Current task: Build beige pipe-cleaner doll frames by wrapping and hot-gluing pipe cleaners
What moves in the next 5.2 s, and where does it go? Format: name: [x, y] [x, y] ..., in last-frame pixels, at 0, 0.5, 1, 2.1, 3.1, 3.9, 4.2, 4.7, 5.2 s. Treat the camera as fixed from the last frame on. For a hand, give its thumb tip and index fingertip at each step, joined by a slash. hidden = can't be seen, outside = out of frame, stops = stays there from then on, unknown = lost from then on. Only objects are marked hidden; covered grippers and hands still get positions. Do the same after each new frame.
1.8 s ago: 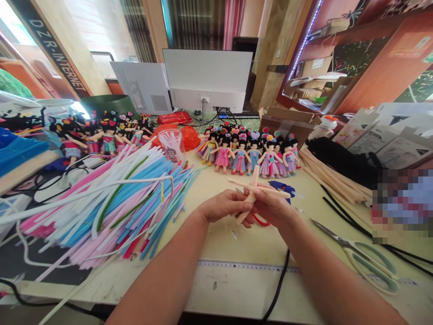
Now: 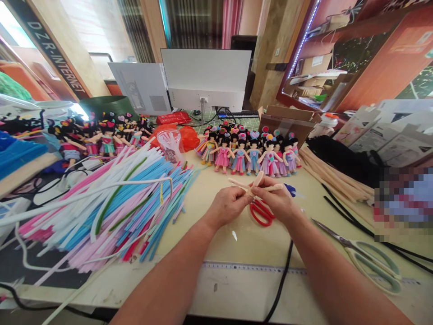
beige pipe-cleaner doll frame: [250, 191] [244, 188] [246, 192] [250, 186] [246, 183] [237, 190] [237, 191] [240, 190] [242, 194]
left hand: [255, 195]/[243, 208] [253, 188]/[248, 192] unknown
right hand: [248, 189]/[250, 190] [250, 184]/[253, 184] [248, 186]/[248, 185] [246, 189]/[246, 189] [243, 194]/[240, 191] [237, 202]/[237, 197] [239, 203]/[237, 198] [240, 194]/[238, 196] [241, 197]/[237, 202]

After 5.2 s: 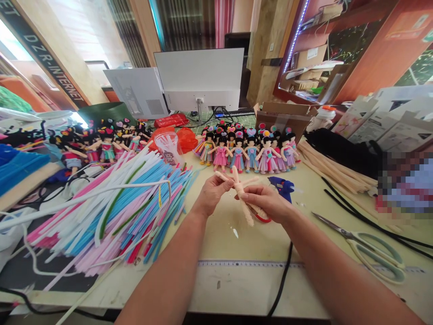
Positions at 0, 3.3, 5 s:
beige pipe-cleaner doll frame: [240, 192] [232, 181] [228, 180]
right hand: [239, 195]/[236, 200] [173, 215]/[184, 221] unknown

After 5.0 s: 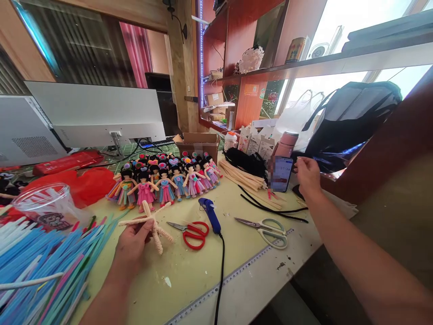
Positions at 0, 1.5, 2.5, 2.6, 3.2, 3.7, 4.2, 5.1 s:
beige pipe-cleaner doll frame: [152, 224] [165, 227] [161, 228] [161, 228] [161, 228] [163, 229] [163, 231] [167, 240]
left hand: [157, 219]/[153, 222] [166, 226]/[168, 222] [159, 227]/[163, 225] [159, 228]/[163, 227] [157, 229]/[160, 230] [159, 229]/[161, 231] [160, 229]/[163, 228] [161, 229]/[165, 229]

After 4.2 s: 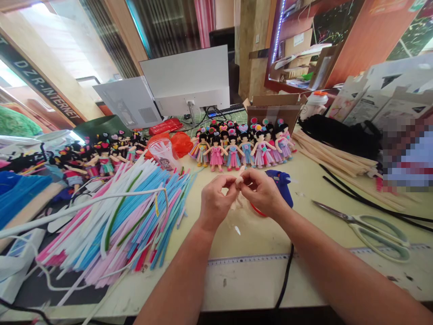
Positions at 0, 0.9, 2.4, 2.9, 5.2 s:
beige pipe-cleaner doll frame: [238, 187] [242, 195] [237, 209] [239, 209] [240, 206]
left hand: [236, 184]/[238, 184] [239, 185]/[240, 186] [230, 192]/[231, 196] [232, 191]/[231, 195] [233, 186]/[231, 193]
right hand: [239, 185]/[241, 187] [239, 181]/[235, 183] [238, 192]/[237, 196] [239, 191]/[241, 194] outside

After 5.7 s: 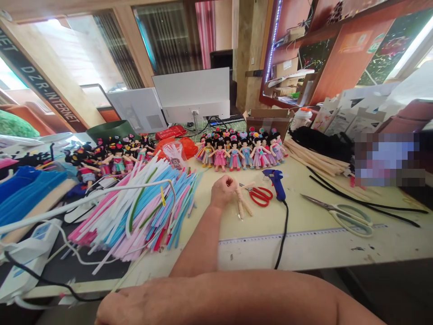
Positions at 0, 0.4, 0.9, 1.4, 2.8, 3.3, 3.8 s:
left hand: [234, 183]/[234, 187] [232, 184]/[232, 185] [236, 185]/[234, 182] [243, 183]/[240, 185] [244, 180]/[241, 180] [246, 180]/[239, 180] [250, 177]/[240, 177]

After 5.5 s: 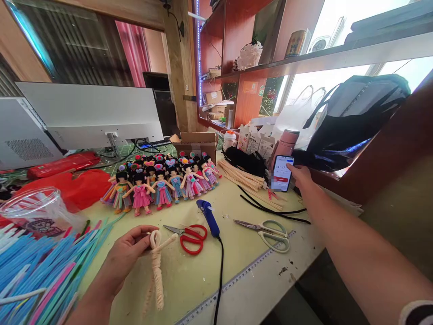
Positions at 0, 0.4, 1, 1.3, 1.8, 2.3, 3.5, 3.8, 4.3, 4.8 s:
beige pipe-cleaner doll frame: [156, 262] [170, 255] [161, 258] [164, 254] [165, 256] [168, 256] [163, 248] stops

